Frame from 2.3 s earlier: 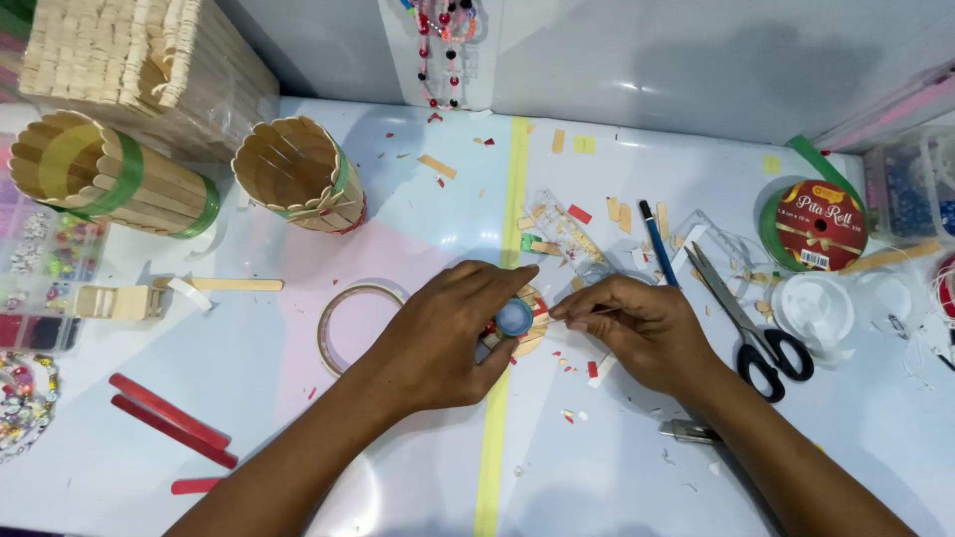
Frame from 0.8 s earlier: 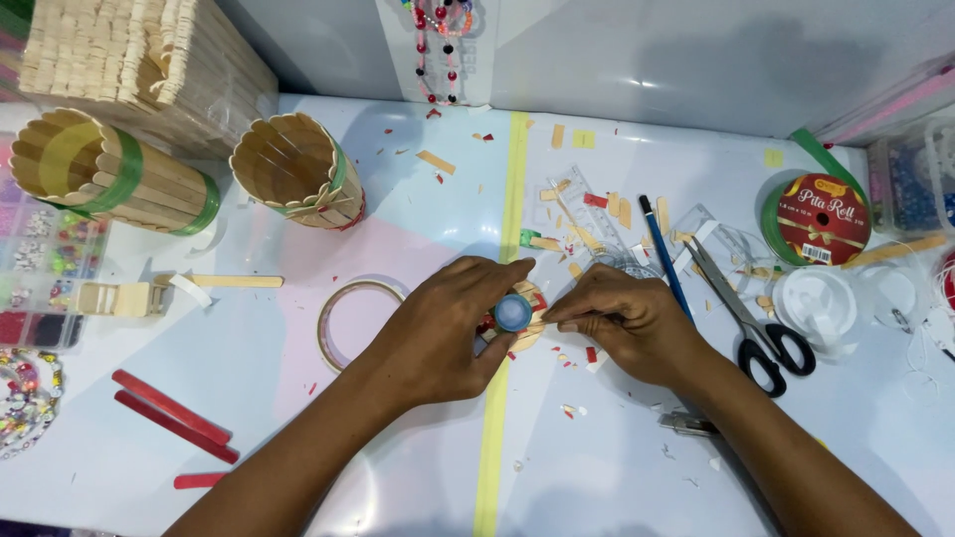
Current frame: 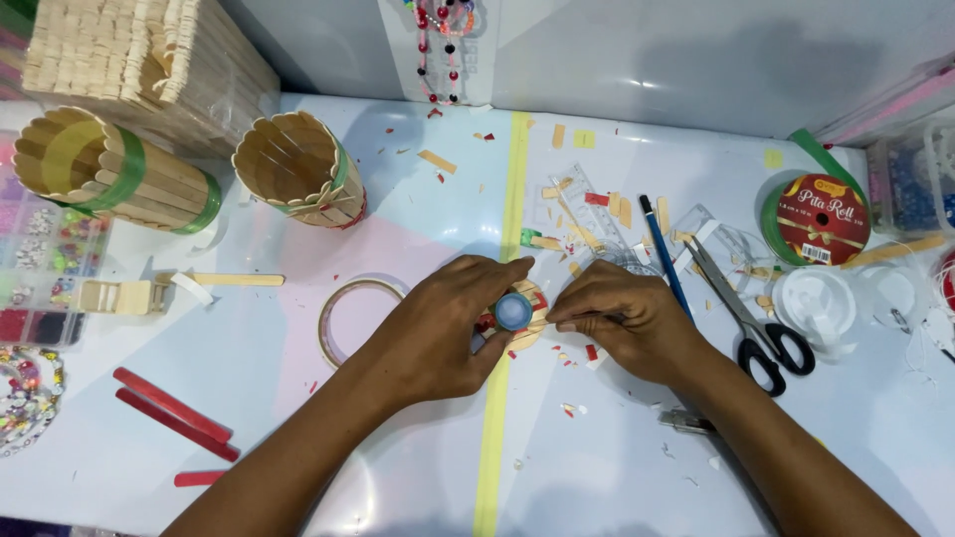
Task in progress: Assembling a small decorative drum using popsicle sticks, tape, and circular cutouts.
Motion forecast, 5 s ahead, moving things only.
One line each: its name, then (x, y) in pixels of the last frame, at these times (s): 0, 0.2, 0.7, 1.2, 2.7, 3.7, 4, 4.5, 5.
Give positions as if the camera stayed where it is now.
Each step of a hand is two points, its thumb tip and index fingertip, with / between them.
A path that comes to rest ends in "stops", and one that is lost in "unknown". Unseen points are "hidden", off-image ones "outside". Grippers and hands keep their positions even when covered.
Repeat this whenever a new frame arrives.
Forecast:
left hand: (495, 335)/(527, 265) (495, 335)/(527, 265) (506, 331)/(534, 286) (503, 334)/(530, 288) (503, 333)/(529, 282) (505, 335)/(532, 283) (505, 336)/(531, 283) (497, 357)/(529, 282) (502, 358)/(530, 264)
right hand: (558, 320)/(547, 319) (555, 322)/(545, 324) (556, 322)/(546, 322) (570, 319)/(557, 321) (564, 316)/(553, 321) (563, 317)/(551, 321) (563, 315)/(549, 320) (620, 287)/(645, 219) (583, 329)/(569, 294)

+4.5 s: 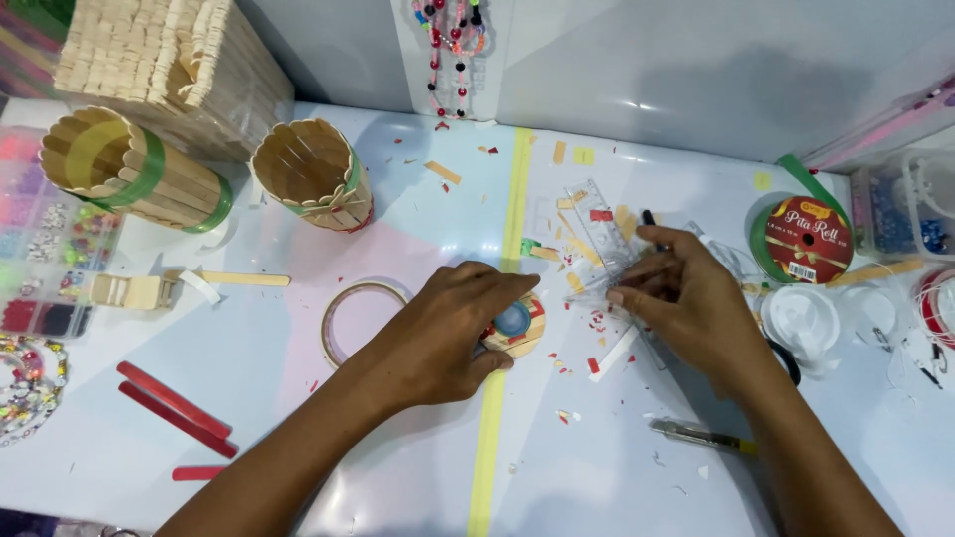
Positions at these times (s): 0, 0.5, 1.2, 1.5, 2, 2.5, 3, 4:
round popsicle-stick disc with blue cap and red letters: (513, 321) (515, 323) (535, 287) (530, 292) (533, 296) (541, 286) (568, 264) (538, 288)
left hand: (498, 361)/(531, 289) (502, 361)/(533, 271) (525, 328)/(510, 230) (523, 322)/(513, 235) (525, 323)/(515, 242) (527, 334)/(524, 246) (542, 412)/(553, 392) (530, 321)/(525, 322)
right hand: (618, 297)/(642, 234) (581, 337)/(568, 302) (555, 324)/(548, 308) (546, 325)/(540, 324) (543, 324)/(541, 329) (552, 315)/(548, 321) (579, 301)/(571, 301) (548, 318)/(544, 323)

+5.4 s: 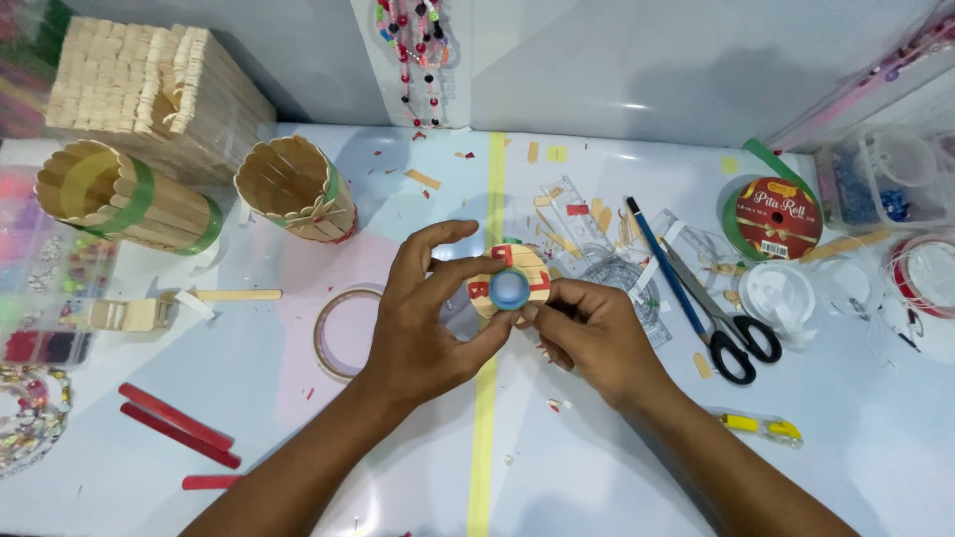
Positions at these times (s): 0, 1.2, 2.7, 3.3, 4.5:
small red ribbon cutout: hidden hidden (583, 335) (548, 345) (544, 361)
left hand: (511, 312)/(501, 267) (495, 331)/(508, 258) (437, 302)/(457, 266) (495, 309)/(517, 281) (547, 379)/(571, 376)
right hand: (526, 312)/(518, 317) (591, 362)/(584, 360) (588, 335)/(583, 330) (552, 348)/(548, 344) (552, 358)/(545, 362)

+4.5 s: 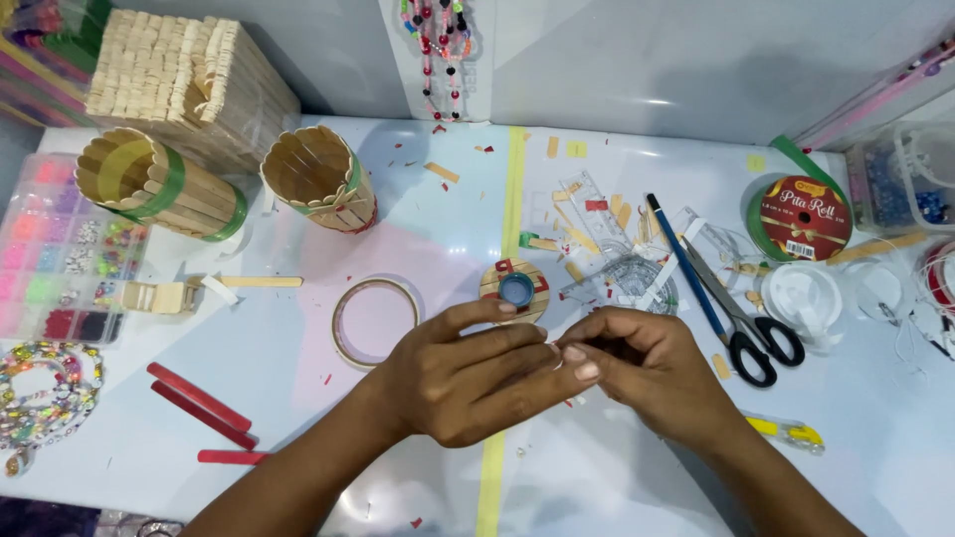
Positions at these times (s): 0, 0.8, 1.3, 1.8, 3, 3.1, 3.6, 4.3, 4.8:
yellow utility knife: (776, 431) (776, 431) (776, 431) (776, 431) (657, 393) (640, 405) (594, 365) (600, 359) (617, 351)
small red ribbon cutout: (560, 354) (559, 344) (555, 338) (560, 335) (518, 304) (529, 316) (548, 344) (548, 344) (562, 331)
left hand: (562, 371)/(587, 368) (559, 349)/(558, 284) (547, 335)/(546, 316) (554, 333)/(555, 334) (509, 302)/(511, 305) (522, 312)/(520, 314) (540, 339)/(541, 342) (539, 341)/(541, 343) (556, 332)/(549, 330)
right hand: (568, 352)/(560, 356) (567, 346)/(570, 358) (560, 348)/(557, 339) (567, 338)/(568, 340) (635, 396)/(636, 397) (600, 378)/(600, 366) (572, 361)/(551, 339) (571, 357)/(550, 340) (573, 343)/(560, 343)

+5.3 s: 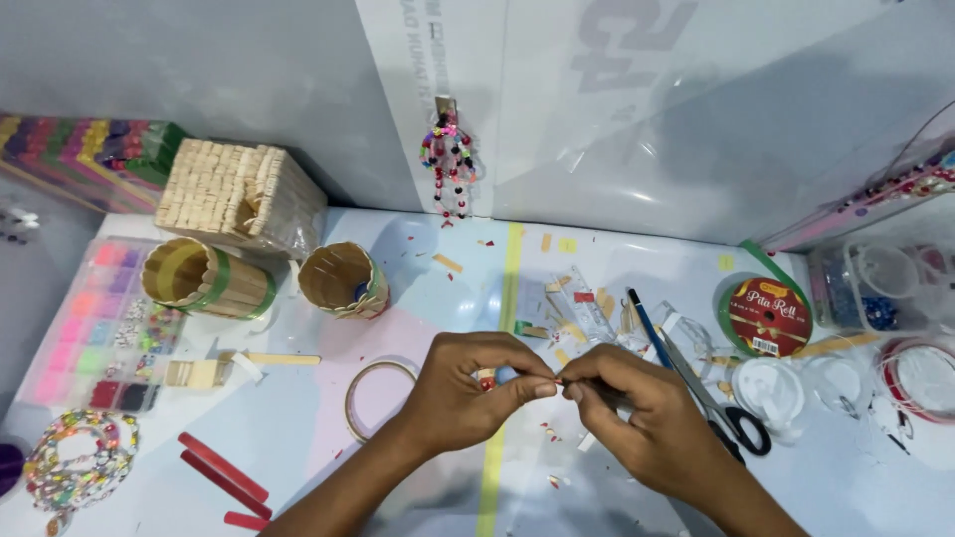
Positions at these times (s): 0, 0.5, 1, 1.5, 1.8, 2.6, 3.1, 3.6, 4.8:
yellow utility knife: (612, 403) (626, 358) (644, 346) (644, 370) (629, 382) (604, 363) (602, 358) (601, 365) (576, 459)
small red ribbon cutout: (560, 382) (569, 348) (581, 329) (586, 346) (578, 367) (548, 345) (548, 352) (550, 351) (539, 340)
left hand: (558, 386)/(552, 383) (567, 345)/(563, 346) (575, 329)/(579, 324) (583, 351)/(582, 341) (554, 361)/(579, 358) (531, 347)/(540, 347) (514, 344)/(543, 336) (520, 346)/(543, 340) (524, 357)/(515, 307)
right hand: (573, 389)/(558, 386) (584, 358)/(571, 357) (598, 341)/(587, 343) (596, 358)/(584, 358) (587, 370)/(579, 374) (565, 364)/(549, 345) (561, 363)/(546, 349) (562, 358)/(549, 361) (551, 353)/(544, 337)

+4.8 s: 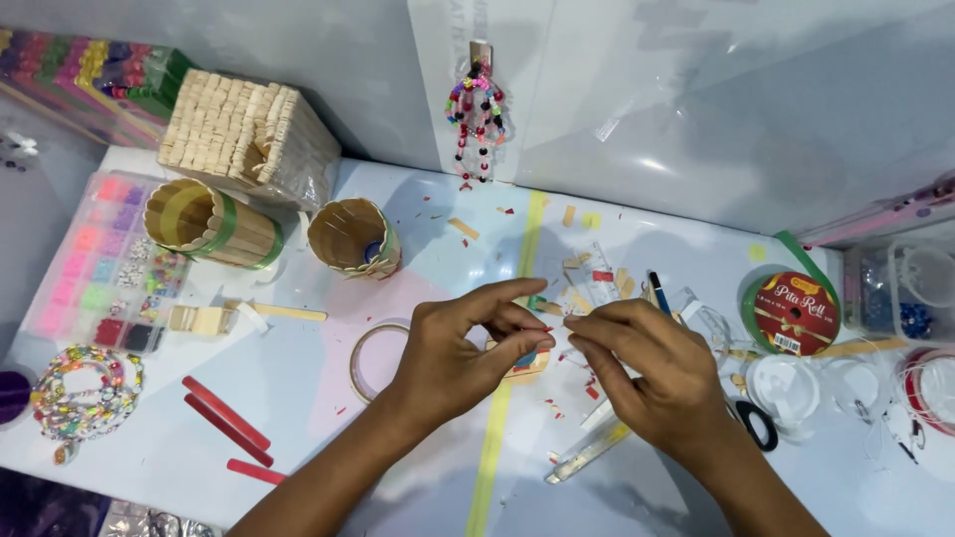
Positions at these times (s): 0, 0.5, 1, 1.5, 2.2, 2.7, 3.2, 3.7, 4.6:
round popsicle-stick disc with blue cap and red letters: (521, 357) (521, 357) (521, 357) (523, 357) (508, 324) (538, 242) (557, 213) (543, 205) (556, 213)
small red ribbon cutout: (566, 324) (556, 354) (565, 343) (575, 323) (560, 311) (576, 244) (599, 208) (587, 218) (592, 219)
left hand: (547, 339)/(543, 286) (558, 360)/(552, 284) (528, 315)/(543, 288) (513, 363)/(544, 355) (505, 342)/(517, 270) (558, 265)/(560, 204) (568, 191)/(567, 133) (553, 194)/(554, 138) (567, 198)/(573, 151)
right hand: (577, 338)/(572, 321) (586, 341)/(559, 343) (576, 347)/(573, 337) (583, 332)/(586, 319) (577, 314)/(571, 307) (580, 252)/(582, 238) (604, 215)/(609, 205) (597, 227)/(596, 217) (602, 230)/(598, 221)

